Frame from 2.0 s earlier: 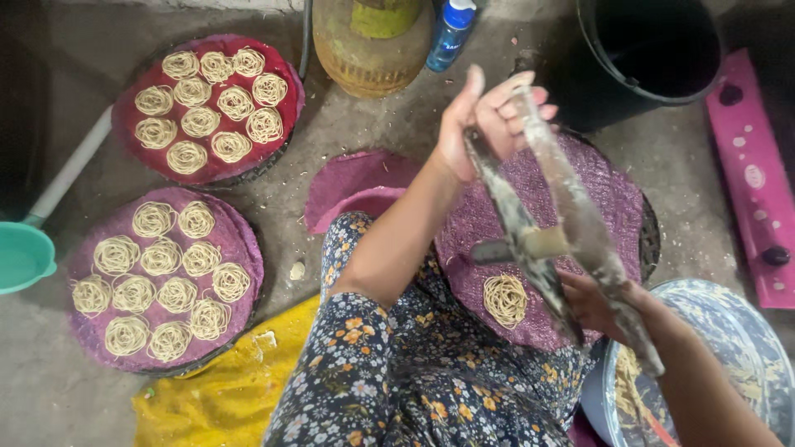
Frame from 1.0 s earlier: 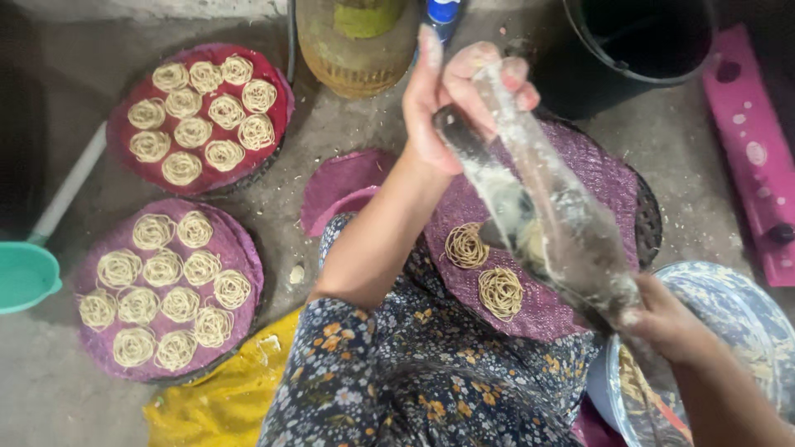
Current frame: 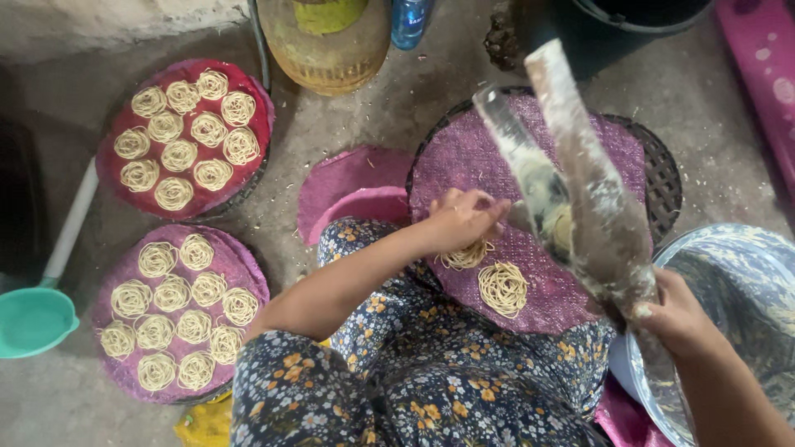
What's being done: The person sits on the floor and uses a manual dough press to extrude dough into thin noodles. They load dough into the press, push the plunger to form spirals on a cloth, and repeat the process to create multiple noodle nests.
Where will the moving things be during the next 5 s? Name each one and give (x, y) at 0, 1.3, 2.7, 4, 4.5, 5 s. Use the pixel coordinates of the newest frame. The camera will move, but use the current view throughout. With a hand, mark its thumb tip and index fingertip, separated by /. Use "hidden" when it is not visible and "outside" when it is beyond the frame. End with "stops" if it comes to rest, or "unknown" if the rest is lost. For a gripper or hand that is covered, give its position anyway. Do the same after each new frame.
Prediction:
dough press barrel with wooden handles: (547, 217) (475, 166) (504, 162) (511, 177) (514, 185) (515, 205)
dough press plunger with wooden handles: (604, 217) (512, 155) (543, 165) (548, 174) (547, 181) (546, 201)
left hand: (504, 210)/(490, 216) outside (473, 162)/(473, 161) (427, 14)/outside (406, 5)/outside (495, 88)/(543, 120)
right hand: (641, 312)/(606, 274) (580, 221)/(568, 211) (578, 237)/(563, 214) (604, 234)/(584, 233) (597, 244)/(582, 221) (605, 270)/(590, 243)

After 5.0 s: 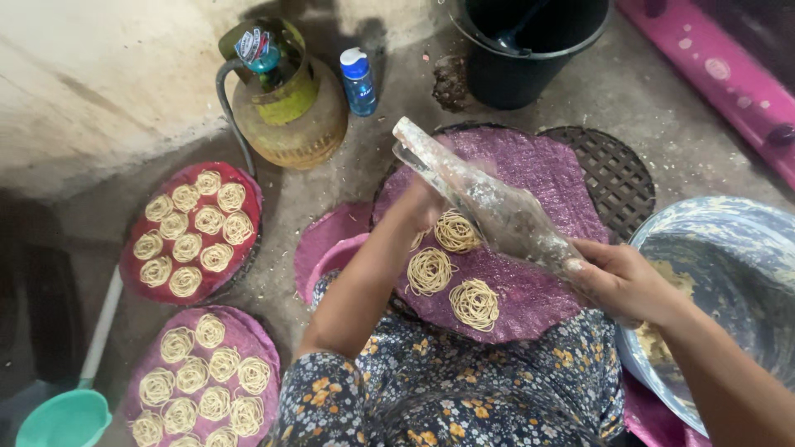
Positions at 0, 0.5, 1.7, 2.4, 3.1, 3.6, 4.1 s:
dough press barrel with wooden handles: (479, 226) (503, 197) (283, 324) (287, 327) (306, 311) (497, 289) (481, 280)
dough press plunger with wooden handles: (506, 216) (526, 183) (248, 328) (248, 332) (296, 301) (496, 316) hidden
left hand: (427, 133)/(480, 148) (472, 179)/(471, 190) (285, 304)/(278, 274) (290, 307)/(280, 279) (334, 311)/(312, 281) (487, 281)/(481, 271) (494, 265)/(505, 228)
right hand: (574, 268)/(558, 246) (574, 244)/(559, 226) (484, 205)/(469, 205) (494, 209)/(476, 206) (474, 210)/(471, 196) (503, 318)/(491, 270) unknown

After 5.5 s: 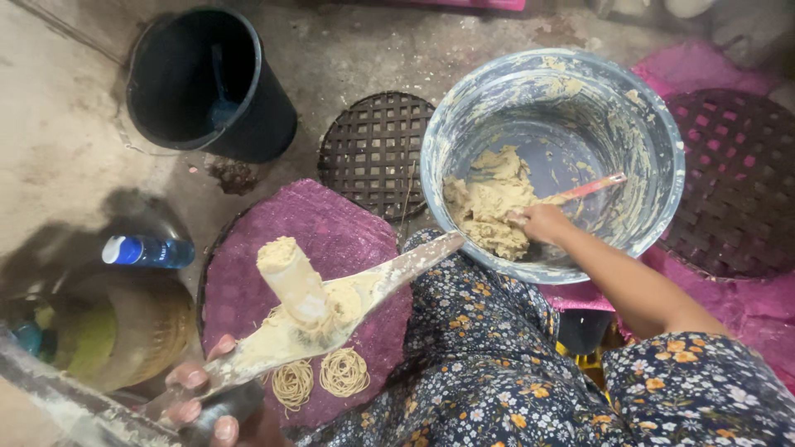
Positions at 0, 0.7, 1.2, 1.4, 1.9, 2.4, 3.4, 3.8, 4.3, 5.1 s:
dough press barrel with wooden handles: (62, 400) (391, 235) (422, 225) (401, 214) (416, 227) (363, 218) (368, 208) (368, 213) (417, 236) (399, 212)
dough press plunger with wooden handles: (317, 317) (388, 272) (433, 243) (450, 232) (482, 300) (434, 249) (449, 256) (447, 246) (452, 246) (460, 247)
thin wooden dough spatula: (509, 221) (575, 170) (455, 219) (469, 209) (482, 171) (473, 148) (460, 240) (459, 249) (485, 194) (410, 198)
left hand: (235, 414)/(188, 410) (385, 231)/(374, 215) (425, 233)/(408, 207) (400, 220)/(388, 198) (420, 235)/(397, 203) (381, 217)/(371, 198) (385, 213)/(376, 195) (387, 215)/(381, 200) (408, 238)/(404, 216) (400, 206)/(395, 204)
right hand: (507, 221)/(514, 217) (632, 178)/(607, 162) (493, 215)/(438, 197) (539, 201)/(480, 189) (554, 164)/(551, 145) (546, 177)/(523, 149) (491, 238)/(486, 217) (505, 245)/(494, 227) (545, 187)/(532, 166) (465, 218)/(454, 207)

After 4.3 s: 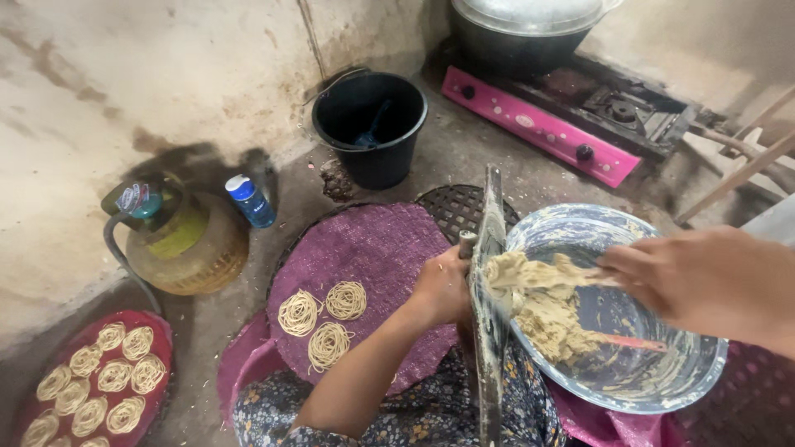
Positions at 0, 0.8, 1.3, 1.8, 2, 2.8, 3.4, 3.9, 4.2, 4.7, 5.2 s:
dough press barrel with wooden handles: (488, 286) (474, 267) (466, 275) (458, 266) (425, 260) (348, 268) (369, 304) (385, 297) (423, 274) (435, 291) (424, 284)
dough press plunger with wooden handles: (505, 314) (510, 319) (504, 320) (494, 319) (476, 320) (484, 320) (475, 277) (420, 278) (474, 239) (474, 250) (456, 264)
thin wooden dough spatula: (565, 274) (500, 253) (508, 261) (499, 265) (513, 296) hidden hidden hidden hidden (561, 362) (561, 362)
left hand: (481, 283)/(484, 266) (478, 262)/(474, 259) (468, 263)/(463, 256) (465, 267)/(461, 253) (442, 263)/(445, 248) (399, 289)/(396, 250) (401, 317)/(394, 280) (404, 316)/(392, 264) (388, 289)/(380, 216) (337, 196)/(371, 163) (301, 204)/(333, 209)
right hand: (619, 288)/(610, 272) (535, 290)/(528, 279) (542, 284)/(549, 269) (528, 283)/(528, 268) (542, 307)/(542, 289) (551, 322)/(511, 310) (472, 332)/(478, 223) (438, 353)/(436, 274) (536, 329)/(480, 296) (532, 302)/(498, 311) (543, 304)/(515, 299)

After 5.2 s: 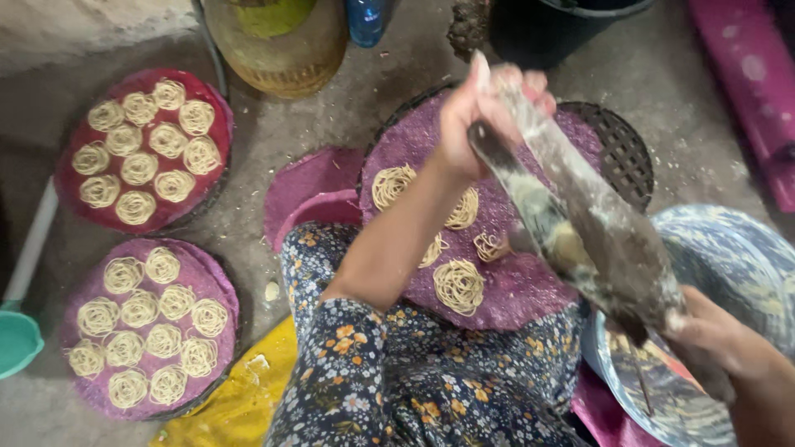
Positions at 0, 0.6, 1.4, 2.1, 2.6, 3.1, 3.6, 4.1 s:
dough press barrel with wooden handles: (550, 233) (526, 232) (530, 229) (546, 278) (548, 270) (566, 287) (550, 289) (546, 273)
dough press plunger with wooden handles: (609, 236) (590, 243) (590, 262) (607, 283) (598, 288) (618, 303) (609, 314) (600, 294)
left hand: (468, 55)/(508, 87) (440, 31)/(477, 89) (524, 211)/(522, 225) (459, 63)/(574, 62) (484, 88)/(549, 84) (485, 78)/(565, 80) (482, 88)/(562, 93) (577, 246)/(586, 243)
right hand: (669, 324)/(619, 289) (640, 345)/(616, 310) (623, 360)/(611, 299) (636, 386)/(607, 339) (628, 344)/(610, 330) (643, 378)/(630, 342) (630, 391)/(630, 344) (636, 383)/(632, 339)

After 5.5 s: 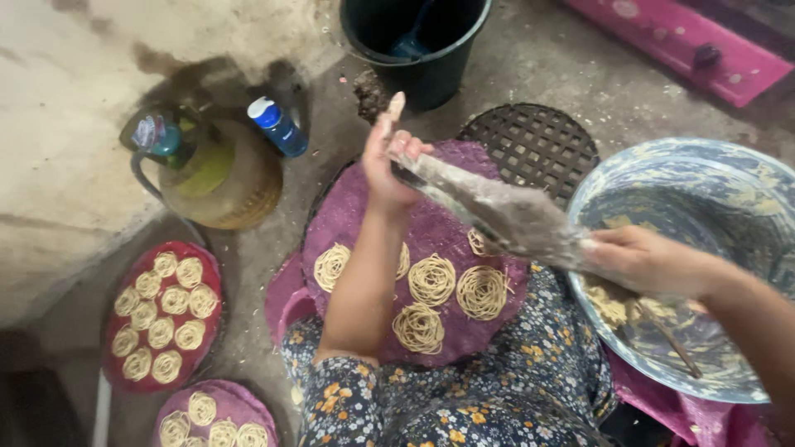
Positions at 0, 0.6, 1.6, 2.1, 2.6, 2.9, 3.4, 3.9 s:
dough press barrel with wooden handles: (494, 230) (501, 218) (512, 233) (547, 185) (331, 305) (262, 381) (342, 332) (484, 288)
dough press plunger with wooden handles: (524, 221) (526, 204) (539, 223) (578, 181) (320, 299) (226, 398) (319, 340) (484, 301)
round woven tray with purple cloth: (416, 252) (416, 252) (416, 252) (416, 252) (420, 251) (430, 250) (409, 271) (409, 271)
left hand: (375, 115)/(396, 93) (354, 103)/(368, 67) (514, 192)/(530, 197) (490, 220)/(482, 192) (306, 272)/(312, 259) (252, 339)/(262, 329) (355, 313)/(346, 305) (480, 295)/(470, 293)
right hand: (582, 247)/(570, 252) (583, 251)/(580, 215) (604, 268)/(589, 247) (631, 245)/(607, 229) (492, 184)/(496, 162) (516, 195)/(517, 200) (507, 359)/(496, 365) (491, 313)/(488, 276)

